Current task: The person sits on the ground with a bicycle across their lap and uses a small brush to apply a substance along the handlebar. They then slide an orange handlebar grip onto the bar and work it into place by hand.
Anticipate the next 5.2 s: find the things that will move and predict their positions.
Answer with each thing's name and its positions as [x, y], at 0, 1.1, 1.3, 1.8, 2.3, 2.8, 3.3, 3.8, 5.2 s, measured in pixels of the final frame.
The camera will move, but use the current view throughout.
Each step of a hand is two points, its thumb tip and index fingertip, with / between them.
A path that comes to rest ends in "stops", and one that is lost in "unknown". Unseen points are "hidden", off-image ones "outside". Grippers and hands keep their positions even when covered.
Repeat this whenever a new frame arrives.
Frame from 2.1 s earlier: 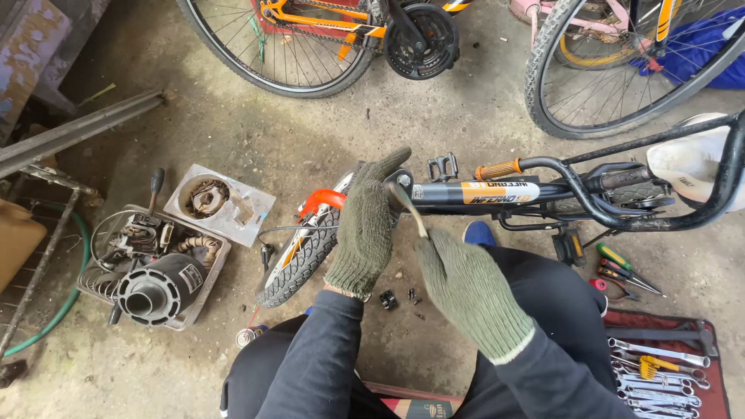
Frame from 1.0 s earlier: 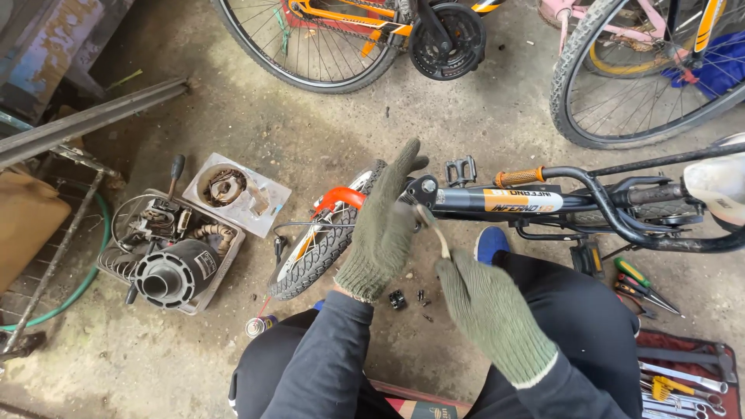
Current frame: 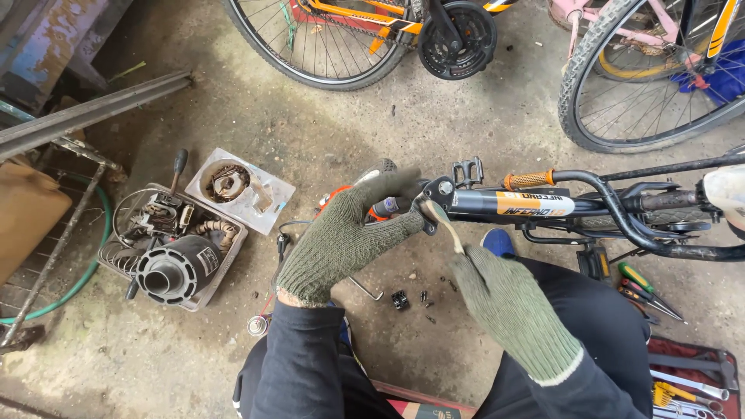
small white and green toothbrush: [454, 237] [463, 214] [501, 207] [516, 195] [488, 202] [494, 199] [449, 206] [451, 203] [455, 218]
left hand: [418, 231]/[415, 176] [419, 203]/[420, 204] [411, 190]/[412, 210] [415, 182]/[414, 190] [414, 168]/[421, 149] [407, 170]/[423, 158] [424, 190]/[431, 159] [424, 183]/[437, 158] [407, 183]/[433, 157]
right hand: [460, 275]/[463, 267] [462, 235]/[470, 218] [503, 233]/[508, 236] [508, 225]/[504, 218] [472, 211]/[486, 241] [485, 221]/[489, 193] [447, 248]/[451, 219] [458, 250]/[454, 219] [459, 245]/[462, 222]

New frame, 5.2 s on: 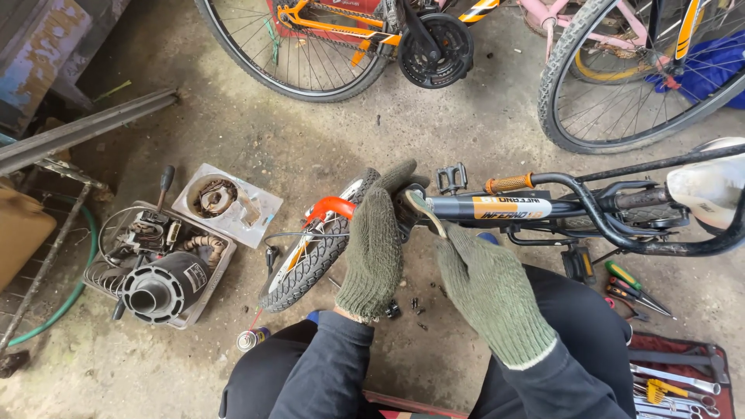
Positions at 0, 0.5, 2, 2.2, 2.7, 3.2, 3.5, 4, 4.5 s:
small white and green toothbrush: [438, 223] [428, 220] [436, 250] [434, 215] [420, 217] [414, 220] [451, 256] [504, 209] [503, 217]
left hand: [384, 193]/[411, 165] [383, 190]/[402, 157] [411, 219]/[414, 197] [405, 223]/[421, 176] [405, 219]/[418, 181] [404, 228]/[420, 182] [408, 224]/[416, 169] [412, 220]/[418, 169] [373, 222]/[376, 157]
right hand: [443, 251]/[444, 227] [431, 249]/[437, 221] [445, 271]/[448, 270] [430, 249]/[438, 230] [426, 254]/[424, 224] [418, 254]/[425, 246] [453, 282]/[461, 285] [488, 227]/[492, 238] [479, 239]/[472, 244]

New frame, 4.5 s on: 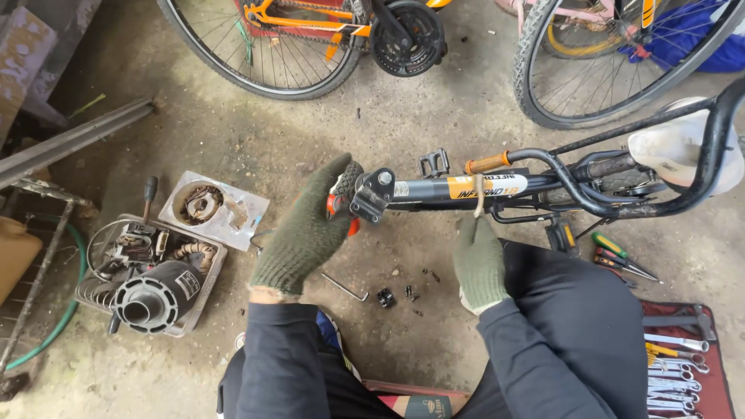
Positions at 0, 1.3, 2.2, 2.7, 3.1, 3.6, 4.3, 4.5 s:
small white and green toothbrush: [480, 204] [390, 249] [377, 236] [368, 235] [366, 238] [370, 240] [368, 242] [364, 243]
left hand: [349, 217]/[347, 154] [354, 216]/[358, 194] [340, 221]/[340, 212] [335, 219]/[326, 211] [335, 222]/[329, 214] [342, 213]/[334, 196] stops
right hand: [458, 227]/[452, 233] [394, 241]/[371, 245] [379, 242]/[373, 234] [372, 254]/[374, 239] [372, 247]/[369, 246] [380, 249]/[370, 243] [377, 250]/[367, 249] [372, 255]/[363, 258]

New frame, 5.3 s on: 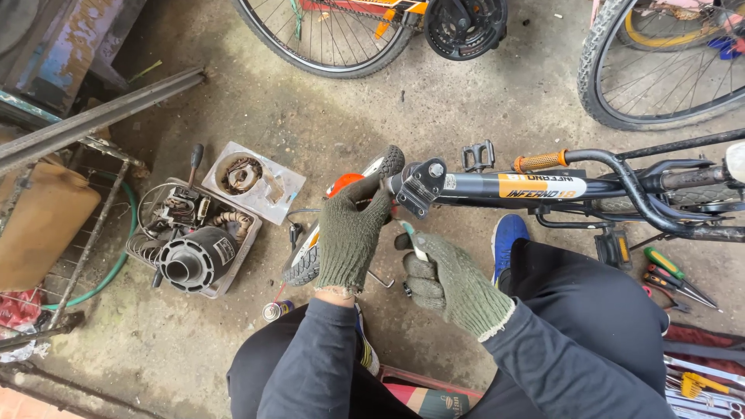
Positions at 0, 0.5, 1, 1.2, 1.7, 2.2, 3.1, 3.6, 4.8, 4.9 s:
small white and green toothbrush: [412, 236] [410, 237] [411, 238] [405, 236] [404, 233] [408, 225] [401, 227] [402, 228] [416, 220] [424, 219]
right hand: [420, 227]/[438, 261] [416, 226]/[440, 263] [420, 232]/[411, 254] [418, 233]/[425, 269] [422, 239]/[407, 253] [419, 232]/[398, 245] [406, 231]/[401, 247] [412, 232]/[410, 252] [428, 236]/[427, 216] [431, 235]/[434, 216]

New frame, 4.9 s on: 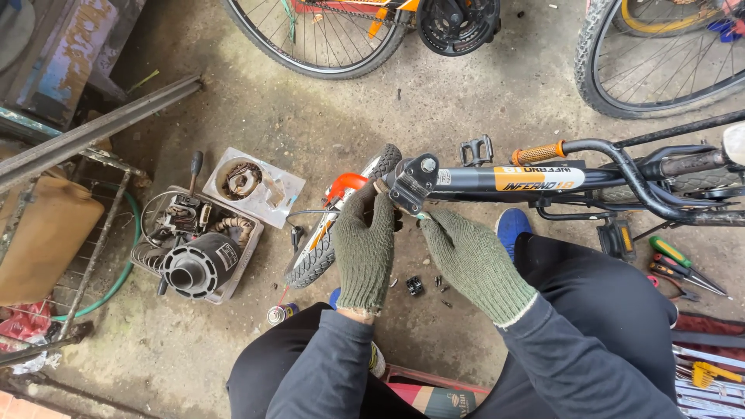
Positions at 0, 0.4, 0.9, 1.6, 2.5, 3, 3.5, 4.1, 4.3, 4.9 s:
small white and green toothbrush: [420, 215] [414, 218] [418, 219] [421, 217] [422, 213] [415, 212] [410, 218] [392, 217] [391, 221] [394, 225]
left hand: [384, 195]/[380, 185] [378, 199]/[374, 194] [384, 199]/[375, 196] [387, 197]/[380, 200] [391, 202]/[383, 209] [383, 196]/[379, 203] [382, 194]/[382, 201] [387, 198]/[372, 178] stops
right hand: [428, 231]/[431, 212] [409, 253]/[422, 228] [415, 238]/[419, 230] [424, 224]/[427, 222] [434, 218]/[437, 201] [420, 218]/[429, 211] [411, 244]/[414, 233] [406, 233]/[392, 258] [403, 236]/[387, 259] [403, 237]/[392, 251]

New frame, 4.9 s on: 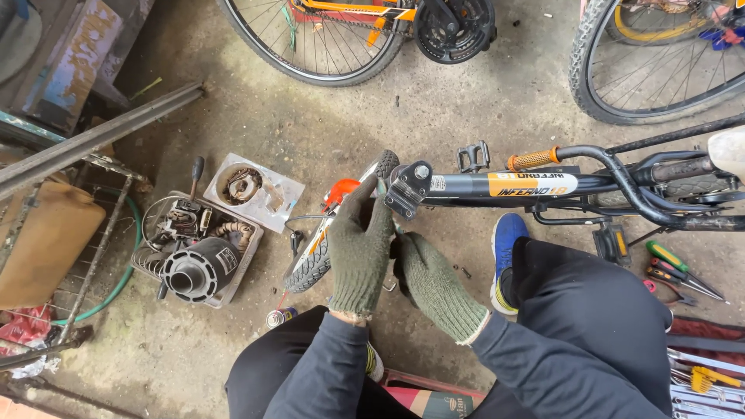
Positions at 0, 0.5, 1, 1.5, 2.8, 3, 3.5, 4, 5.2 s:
small white and green toothbrush: [393, 225] [392, 239] [391, 236] [394, 233] [409, 217] [411, 218] [415, 218] [414, 214] [400, 223]
left hand: [384, 200]/[370, 179] [384, 206]/[375, 190] [378, 206]/[374, 188] [381, 205]/[372, 185] [377, 189]/[369, 187] [380, 192]/[370, 188] [379, 190]/[372, 188] [377, 187]/[371, 184] [380, 194]/[374, 189]
right hand: [402, 237]/[392, 250] [397, 248]/[390, 271] [394, 257]/[390, 262] [391, 262]/[399, 240] [414, 233]/[415, 215] [413, 233]/[414, 222] [413, 231]/[415, 218] [412, 229]/[415, 218] [404, 238]/[402, 236]

